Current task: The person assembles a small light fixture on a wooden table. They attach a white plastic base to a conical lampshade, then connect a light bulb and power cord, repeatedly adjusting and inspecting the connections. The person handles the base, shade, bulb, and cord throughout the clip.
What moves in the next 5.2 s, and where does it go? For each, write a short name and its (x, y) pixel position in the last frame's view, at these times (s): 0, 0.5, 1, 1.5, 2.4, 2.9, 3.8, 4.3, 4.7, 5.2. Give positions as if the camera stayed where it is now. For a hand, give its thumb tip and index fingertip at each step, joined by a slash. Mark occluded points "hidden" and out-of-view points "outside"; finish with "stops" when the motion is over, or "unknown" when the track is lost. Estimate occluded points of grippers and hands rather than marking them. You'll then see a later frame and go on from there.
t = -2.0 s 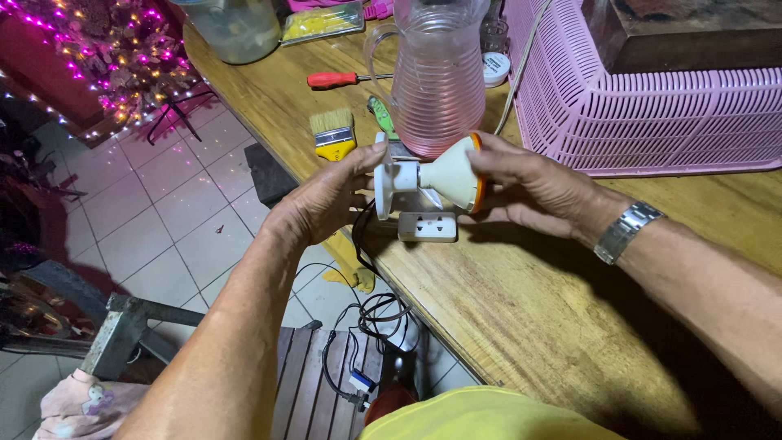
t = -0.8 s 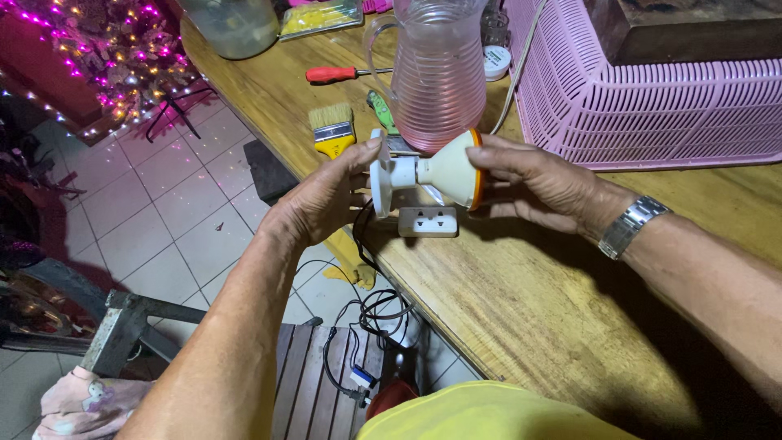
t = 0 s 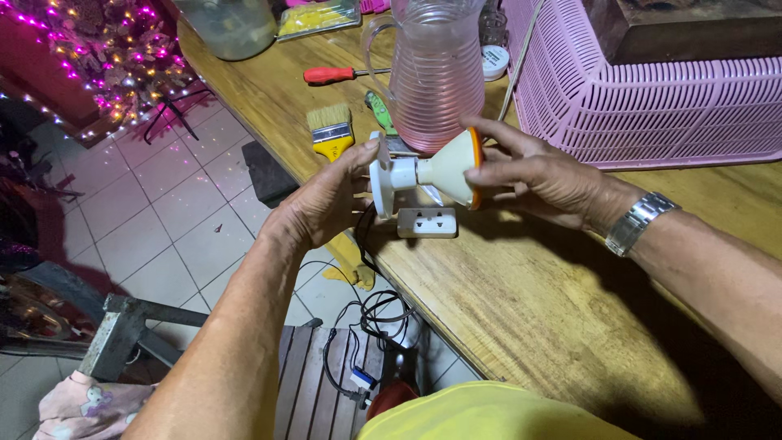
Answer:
cone-shaped bulb with orange rim: (453, 169) (454, 170) (459, 177) (480, 191) (533, 189) (555, 189) (565, 224) (566, 233) (545, 239) (536, 234)
white round lamp socket base with cord: (386, 175) (387, 176) (392, 178) (414, 182) (472, 156) (492, 150) (517, 166) (544, 177) (549, 189) (550, 188)
left hand: (371, 141)/(393, 155) (374, 144)/(393, 161) (382, 146)/(395, 164) (414, 149)/(414, 169) (490, 132)/(482, 155) (512, 135)/(505, 139) (511, 135)/(516, 162) (502, 131)/(527, 154) (516, 158)/(529, 163) (516, 155)/(533, 159)
right hand: (472, 179)/(462, 123) (488, 138)/(463, 149) (476, 160)/(452, 158) (501, 144)/(471, 180) (582, 144)/(527, 169) (604, 157)/(556, 171) (615, 201)/(564, 200) (612, 218)/(562, 207) (594, 213)/(556, 216) (597, 209)/(555, 215)

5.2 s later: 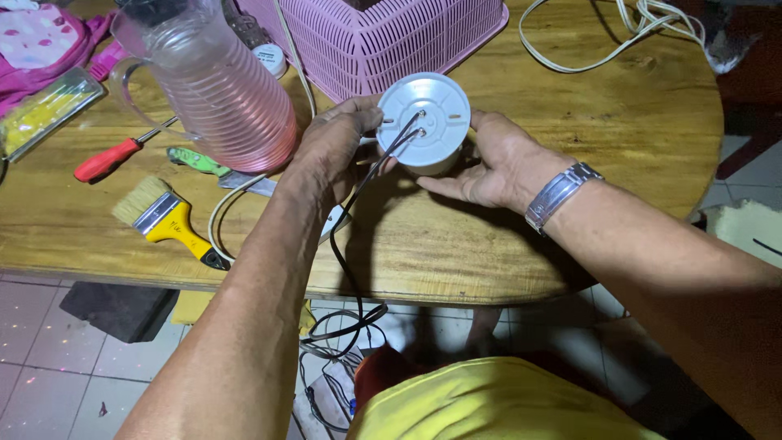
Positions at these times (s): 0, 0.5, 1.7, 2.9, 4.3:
cone-shaped bulb with orange rim: (437, 164) hidden (395, 107) (366, 157) (364, 164)
white round lamp socket base with cord: (423, 120) (422, 122) (428, 150) (433, 180) (425, 172)
left hand: (379, 111)/(393, 106) (377, 113)/(391, 106) (393, 140)/(405, 125) (359, 140)/(365, 126) (351, 119)/(352, 166)
right hand: (466, 112)/(439, 140) (465, 113)/(449, 122) (433, 94)/(406, 128) (441, 131)/(414, 159) (436, 153)/(419, 166)

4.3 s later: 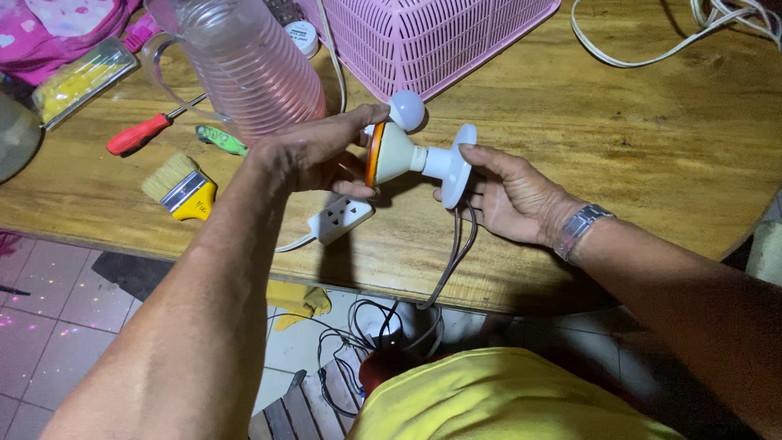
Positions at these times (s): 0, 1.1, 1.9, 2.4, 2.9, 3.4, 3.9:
left hand: (382, 106)/(378, 154) (389, 164)/(392, 106) (391, 115)/(385, 162) (388, 117)/(394, 123) (396, 145)/(393, 133) (388, 111)/(381, 171) (391, 165)/(391, 115)
right hand: (468, 148)/(448, 159) (478, 154)/(447, 164) (476, 161)/(447, 165) stops

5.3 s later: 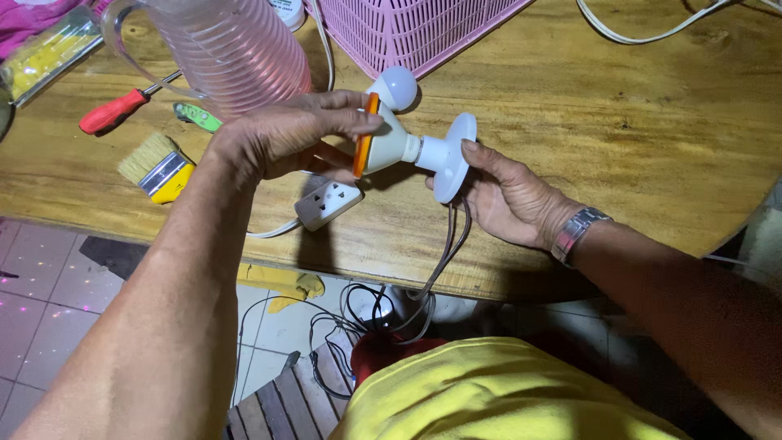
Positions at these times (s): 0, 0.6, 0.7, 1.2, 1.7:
left hand: (380, 124)/(380, 109) (371, 89)/(379, 95) (377, 127)/(371, 78) (379, 111)/(385, 124) (376, 108)/(390, 107)

